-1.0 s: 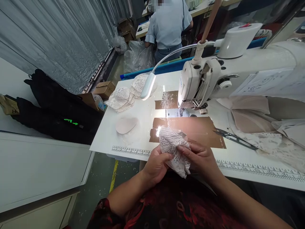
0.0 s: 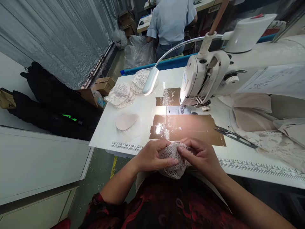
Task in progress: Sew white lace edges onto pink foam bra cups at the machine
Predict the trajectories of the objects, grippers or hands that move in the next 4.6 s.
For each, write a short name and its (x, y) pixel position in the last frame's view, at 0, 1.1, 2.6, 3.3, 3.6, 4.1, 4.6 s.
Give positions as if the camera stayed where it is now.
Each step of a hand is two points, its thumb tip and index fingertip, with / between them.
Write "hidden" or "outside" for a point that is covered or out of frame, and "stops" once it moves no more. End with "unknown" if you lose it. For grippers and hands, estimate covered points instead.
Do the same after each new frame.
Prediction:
pink foam bra cup with white lace: (173, 159) (178, 155) (169, 108) (169, 112) (174, 126) (173, 137) (175, 134)
left hand: (177, 161)/(178, 151) (173, 132)/(170, 135) (181, 117)/(184, 114) (176, 113)/(180, 108) (173, 130)/(181, 129) (176, 125)/(172, 122) (170, 115)/(171, 115)
right hand: (178, 147)/(181, 154) (189, 136)/(190, 140) (195, 121)/(184, 116) (194, 121)/(183, 119) (194, 123)/(183, 120) (191, 125)/(184, 127) (193, 124)/(188, 128)

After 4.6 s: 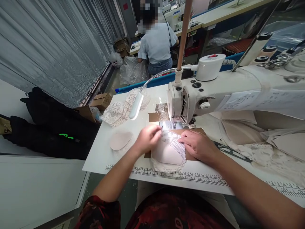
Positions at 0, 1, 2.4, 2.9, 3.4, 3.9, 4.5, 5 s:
pink foam bra cup with white lace: (168, 153) (163, 145) (159, 138) stops
left hand: (161, 133)/(163, 133) (166, 135)/(175, 129) (168, 145)/(175, 143) (169, 146)/(177, 143) (171, 141)/(175, 136) (169, 143)/(174, 140) (171, 140)/(176, 134) (167, 140)/(175, 132)
right hand: (185, 141)/(181, 145) (183, 136)/(177, 136) (187, 147)/(181, 149) (186, 144)/(179, 145) (185, 146)/(179, 148) (185, 146)/(181, 149) (184, 145)/(181, 147) (183, 143)/(179, 144)

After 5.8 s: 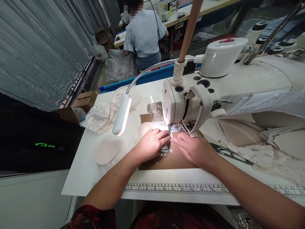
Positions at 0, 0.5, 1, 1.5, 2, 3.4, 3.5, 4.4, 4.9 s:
pink foam bra cup with white lace: (152, 133) (151, 128) (154, 137) (158, 147) (156, 142) (156, 143) (156, 142) (156, 142) (156, 140)
left hand: (164, 143)/(171, 137) (162, 134)/(168, 129) (162, 138)/(161, 131) (168, 144)/(169, 137) (166, 141)/(168, 134) (161, 139)/(161, 135) (160, 139)/(161, 135) (162, 139)/(162, 136) (161, 135)/(160, 133)
right hand: (181, 142)/(175, 141) (180, 139)/(170, 134) (181, 138)/(172, 134) (180, 140)/(172, 137) (177, 144)/(171, 142) (174, 149)/(169, 146) (176, 145)/(171, 145) (181, 141)/(173, 139) (182, 139)/(174, 138)

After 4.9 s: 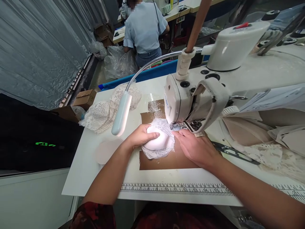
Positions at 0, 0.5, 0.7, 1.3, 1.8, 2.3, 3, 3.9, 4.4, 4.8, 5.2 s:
pink foam bra cup with white lace: (158, 139) (157, 137) (157, 135) (156, 133) (157, 132) (157, 130) stops
left hand: (163, 134)/(161, 132) (162, 132)/(161, 129) (161, 130)/(159, 126) (158, 128)/(157, 124) (155, 133)/(153, 125) (162, 138)/(161, 137) (166, 138)/(165, 137) (170, 142)/(172, 134) (167, 142)/(169, 140) (167, 139)/(161, 143) (167, 140)/(168, 141)
right hand: (184, 138)/(176, 137) (184, 139)/(176, 138) (183, 138)/(174, 134) (182, 141)/(173, 139) (185, 138)/(177, 137) (183, 142)/(171, 138) (183, 143)/(170, 139) (185, 139)/(174, 135) (182, 144)/(171, 142) (181, 144)/(174, 143) (180, 144)/(174, 144)

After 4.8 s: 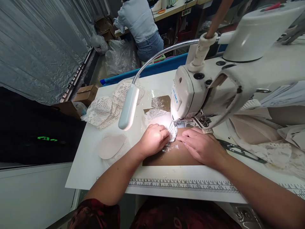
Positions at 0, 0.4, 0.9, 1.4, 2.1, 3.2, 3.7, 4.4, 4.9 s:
pink foam bra cup with white lace: (160, 125) (160, 125) (160, 125) (160, 125) (158, 122) (155, 121) (156, 121) (152, 117) (145, 113)
left hand: (171, 135)/(164, 139) (171, 137)/(172, 138) (171, 140)/(175, 139) (172, 140)/(176, 138) (173, 138)/(174, 128) (168, 137)/(169, 133) (173, 141)/(175, 135) (171, 132)/(172, 125) (160, 123)/(162, 116)
right hand: (186, 141)/(178, 140) (185, 141)/(178, 141) (186, 139)/(176, 136) (186, 139)/(178, 138) (188, 134)/(180, 128) (174, 131)/(176, 131) (185, 139)/(176, 135) (186, 136)/(174, 131) (185, 135)/(175, 132)

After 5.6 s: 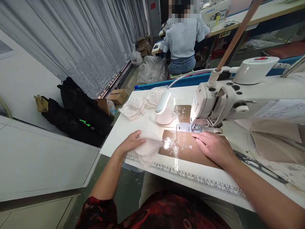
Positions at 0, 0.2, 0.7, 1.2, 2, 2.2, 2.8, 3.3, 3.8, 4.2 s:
pink foam bra cup with white lace: (148, 148) (178, 160) (189, 149) (189, 148) (178, 140) (178, 140) (178, 140) (177, 137) stops
left hand: (146, 139)/(144, 139) (176, 152)/(177, 143) (186, 134)/(187, 133) (193, 142)/(194, 137) (185, 135)/(191, 132) (190, 143)/(194, 137) (188, 143)/(193, 137) (188, 138)/(194, 135) (186, 139)/(193, 138) (187, 138)/(193, 135)
right hand: (199, 138)/(192, 135) (200, 138)/(196, 139) (197, 143)/(198, 148) (198, 140)/(194, 137) (201, 136)/(196, 134) (203, 136)/(196, 134) (204, 140)/(193, 138) (202, 141)/(192, 140) (204, 139)/(193, 135) (203, 139)/(193, 134)

